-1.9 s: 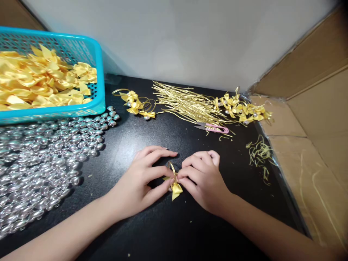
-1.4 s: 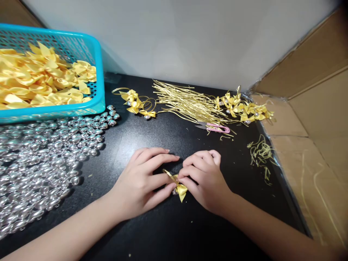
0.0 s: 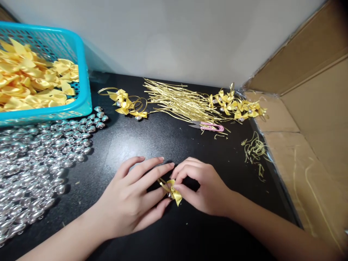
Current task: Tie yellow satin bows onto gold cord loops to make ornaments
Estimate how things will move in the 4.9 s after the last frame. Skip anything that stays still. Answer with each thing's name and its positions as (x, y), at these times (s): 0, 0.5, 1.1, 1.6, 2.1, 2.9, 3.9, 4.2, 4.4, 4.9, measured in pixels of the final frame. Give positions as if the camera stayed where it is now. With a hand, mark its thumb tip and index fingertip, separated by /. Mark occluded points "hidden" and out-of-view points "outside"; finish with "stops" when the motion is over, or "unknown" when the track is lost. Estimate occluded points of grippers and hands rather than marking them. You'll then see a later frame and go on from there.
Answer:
yellow satin bow with gold cord loop and silver bell: (172, 189) (173, 191) (169, 194) (171, 200) (172, 200) (171, 201) (170, 202) (171, 199) stops
left hand: (166, 194)/(172, 189) (164, 192)/(169, 191) (158, 187)/(164, 192) (162, 224)/(173, 191) (164, 240)/(175, 206) (174, 231)/(179, 210) (163, 229)/(176, 213) (162, 228)/(174, 207) (163, 227)/(173, 207) (158, 226)/(171, 202)
right hand: (175, 185)/(178, 191) (180, 184)/(175, 186) (173, 191)/(173, 196) (174, 190)/(173, 196) (173, 191)/(175, 197) stops

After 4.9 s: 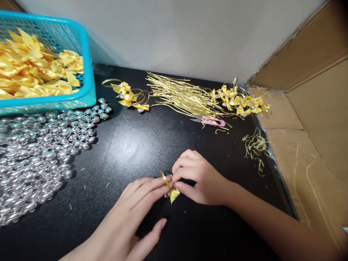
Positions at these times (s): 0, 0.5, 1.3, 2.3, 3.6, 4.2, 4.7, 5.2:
yellow satin bow with gold cord loop and silver bell: (171, 188) (170, 192) (170, 179) (168, 181) (167, 182) (166, 178) stops
left hand: (157, 213)/(170, 190) (162, 182)/(168, 181) (176, 173)/(173, 170) (180, 180)/(168, 168) (177, 180)/(172, 173) (176, 181)/(171, 171) (175, 174)/(170, 170) (174, 174)/(167, 165)
right hand: (174, 183)/(174, 188) (174, 187)/(174, 192) (178, 175)/(176, 182) (180, 179)/(179, 184) (178, 185)/(176, 190) stops

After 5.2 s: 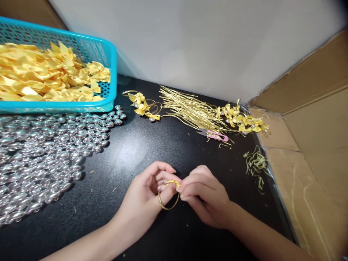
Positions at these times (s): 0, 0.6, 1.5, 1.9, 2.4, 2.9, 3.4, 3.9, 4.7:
left hand: (182, 184)/(174, 175) (181, 188)/(173, 174) (182, 191)/(173, 175) (182, 191)/(173, 174) (184, 190)/(173, 175) (181, 185)/(174, 182) (183, 185)/(173, 180) (183, 184)/(173, 176) (182, 187)/(171, 176)

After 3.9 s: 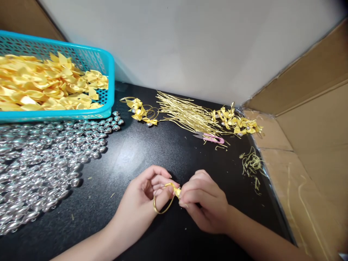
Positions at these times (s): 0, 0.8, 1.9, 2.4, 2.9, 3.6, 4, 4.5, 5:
yellow satin bow with gold cord loop and silver bell: (173, 191) (173, 192) (176, 190) (174, 187) (172, 187) (182, 201) (174, 193) (172, 198) (171, 206)
left hand: (180, 187)/(171, 180) (179, 190)/(169, 180) (179, 190)/(166, 179) (176, 187)/(164, 172) (176, 190)/(165, 176) (182, 196)/(180, 197) (179, 187)/(172, 194) (175, 186)/(178, 184) (176, 194)/(168, 204)
right hand: (186, 199)/(182, 208) (186, 201)/(183, 209) (171, 198)/(176, 187) (180, 190)/(180, 176) (180, 182)/(179, 188) (180, 186)/(179, 193) (180, 179)/(180, 188) (179, 181)/(179, 190) (180, 181)/(182, 191)

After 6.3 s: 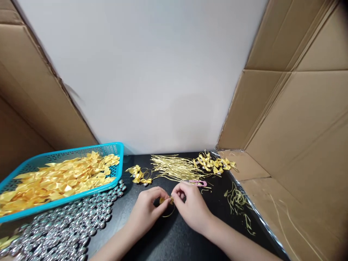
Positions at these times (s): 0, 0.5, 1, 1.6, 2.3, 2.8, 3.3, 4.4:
yellow satin bow with gold cord loop and silver bell: (168, 203) (166, 210) (165, 210) (166, 211) (167, 209) (169, 210) (167, 211) (170, 210)
left hand: (170, 199)/(170, 206) (170, 205)/(170, 213) (169, 205)/(170, 213) (169, 205)/(171, 211) (167, 210)/(170, 207) (167, 208)/(169, 211) stops
right hand: (175, 194)/(173, 199) (168, 208)/(170, 205) (167, 209)/(172, 212) (172, 205)/(173, 207) (172, 203)/(173, 207) (172, 204)/(171, 203) (171, 203)/(171, 207) (174, 210)/(176, 214)

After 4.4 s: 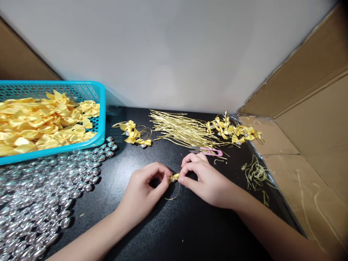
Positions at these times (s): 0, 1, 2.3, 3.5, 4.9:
left hand: (170, 176)/(171, 181) (179, 186)/(176, 177) (173, 178)/(167, 186) (172, 177)/(167, 182) (167, 178)/(171, 176)
right hand: (178, 180)/(181, 185) (172, 171)/(172, 178) (176, 172)/(175, 177) (180, 173)/(179, 178) (179, 169)/(177, 176)

